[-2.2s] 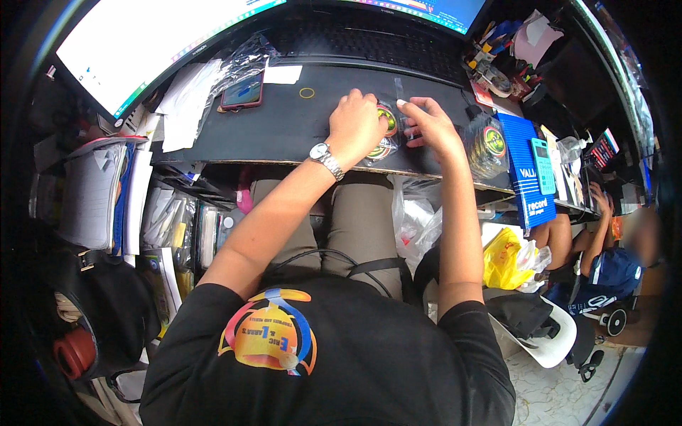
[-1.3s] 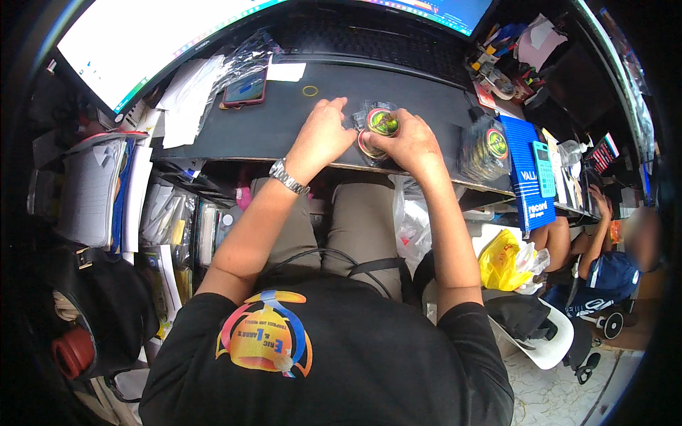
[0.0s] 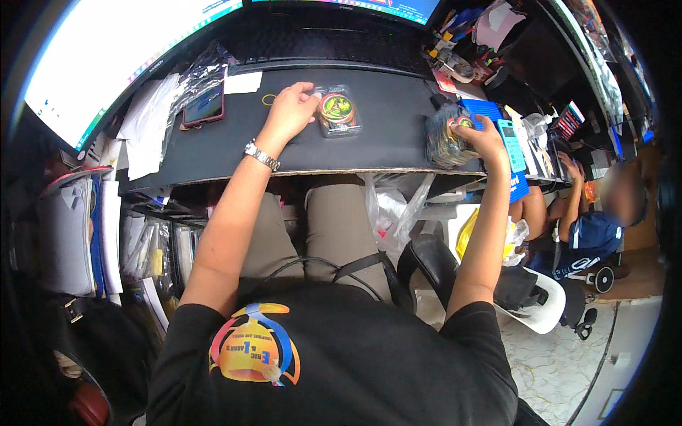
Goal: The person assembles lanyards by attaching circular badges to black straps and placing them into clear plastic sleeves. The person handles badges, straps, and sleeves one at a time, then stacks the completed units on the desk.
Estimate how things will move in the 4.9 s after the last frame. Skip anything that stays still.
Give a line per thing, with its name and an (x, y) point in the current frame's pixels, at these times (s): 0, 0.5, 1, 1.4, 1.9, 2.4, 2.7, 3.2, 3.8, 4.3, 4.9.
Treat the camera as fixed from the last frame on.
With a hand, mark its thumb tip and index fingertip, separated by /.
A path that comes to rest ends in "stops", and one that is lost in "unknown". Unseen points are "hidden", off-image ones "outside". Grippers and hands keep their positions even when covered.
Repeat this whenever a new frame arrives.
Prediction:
stack of round badges in clear plastic sleeves: (338, 111) (338, 111) (338, 111) (338, 111) (338, 111) (338, 109) (337, 108) (337, 107) (340, 105) (336, 95) (335, 113)
small batch of round badges in clear sleeves: (456, 124) (456, 124) (455, 126) (457, 128) (462, 124) (338, 99) (314, 108) (292, 109) (303, 92) hidden hidden
left hand: (319, 96)/(311, 86) (319, 94)/(312, 85) (320, 95)/(312, 85) (320, 97)/(311, 83) (316, 95)/(311, 82) (326, 96)/(358, 95) (296, 97)/(323, 94) (288, 97)/(303, 96) (300, 84)/(301, 84) (327, 96)/(295, 78) (324, 99)/(321, 77)
right hand: (451, 127)/(476, 117) (443, 122)/(483, 115) (442, 132)/(474, 123) (446, 134)/(479, 119) (452, 130)/(485, 111) (329, 128)/(365, 80) (328, 108)/(333, 97) (342, 98)/(364, 82) (344, 103)/(358, 92) (343, 101)/(350, 103) (345, 105)/(338, 102)

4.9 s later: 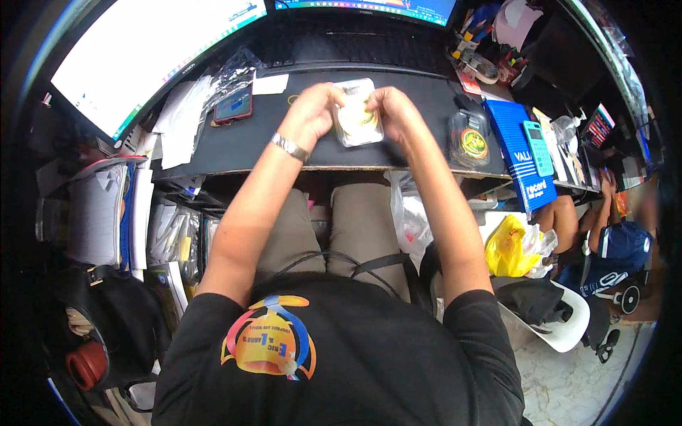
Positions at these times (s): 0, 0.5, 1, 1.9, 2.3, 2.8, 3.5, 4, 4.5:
stack of round badges in clear plastic sleeves: (358, 113) (353, 109) (301, 97) (271, 103) (271, 108) (298, 145) (296, 140) (292, 121) (291, 109)
yellow rubber band: (293, 99) (293, 99) (295, 99) (299, 100) (302, 91) (310, 92) (277, 130) (280, 125) (291, 108)
left hand: (345, 99)/(344, 79) (355, 132)/(348, 85) (293, 109)/(293, 90) (246, 120)/(266, 106) (237, 132)/(271, 109) (266, 154)/(289, 120) (282, 142)/(289, 125) (273, 124)/(283, 118) (282, 114)/(264, 106)
right hand: (366, 105)/(360, 102) (352, 134)/(358, 87) (325, 85)/(321, 74) (302, 83)/(297, 77) (361, 69)/(332, 39) (402, 41)/(313, 48) (300, 152)/(281, 108) (262, 217)/(265, 194) (474, 102)/(477, 102)

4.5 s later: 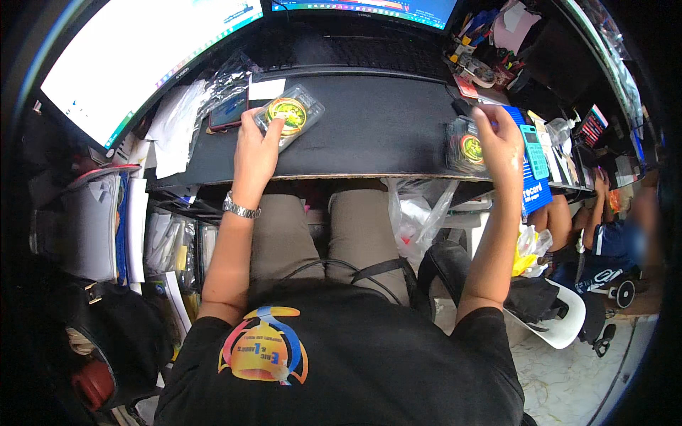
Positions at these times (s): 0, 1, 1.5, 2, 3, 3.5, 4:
stack of round badges in clear plastic sleeves: (468, 147) (428, 135) (410, 120) (394, 112) (185, 119) (232, 121) (265, 150)
yellow rubber band: hidden hidden hidden hidden (260, 92) (285, 106) (327, 95)
left hand: (280, 121)/(261, 112) (418, 134)/(424, 122) (407, 147)/(400, 104) (388, 126)/(378, 101) (195, 134)/(222, 102) (218, 135)/(256, 115) (243, 164)/(278, 128)
right hand: (476, 110)/(477, 109) (435, 135)/(430, 120) (400, 144)/(413, 99) (418, 107)/(417, 93) (262, 87)/(268, 81) (310, 87)/(303, 73) (394, 39)/(311, 46)

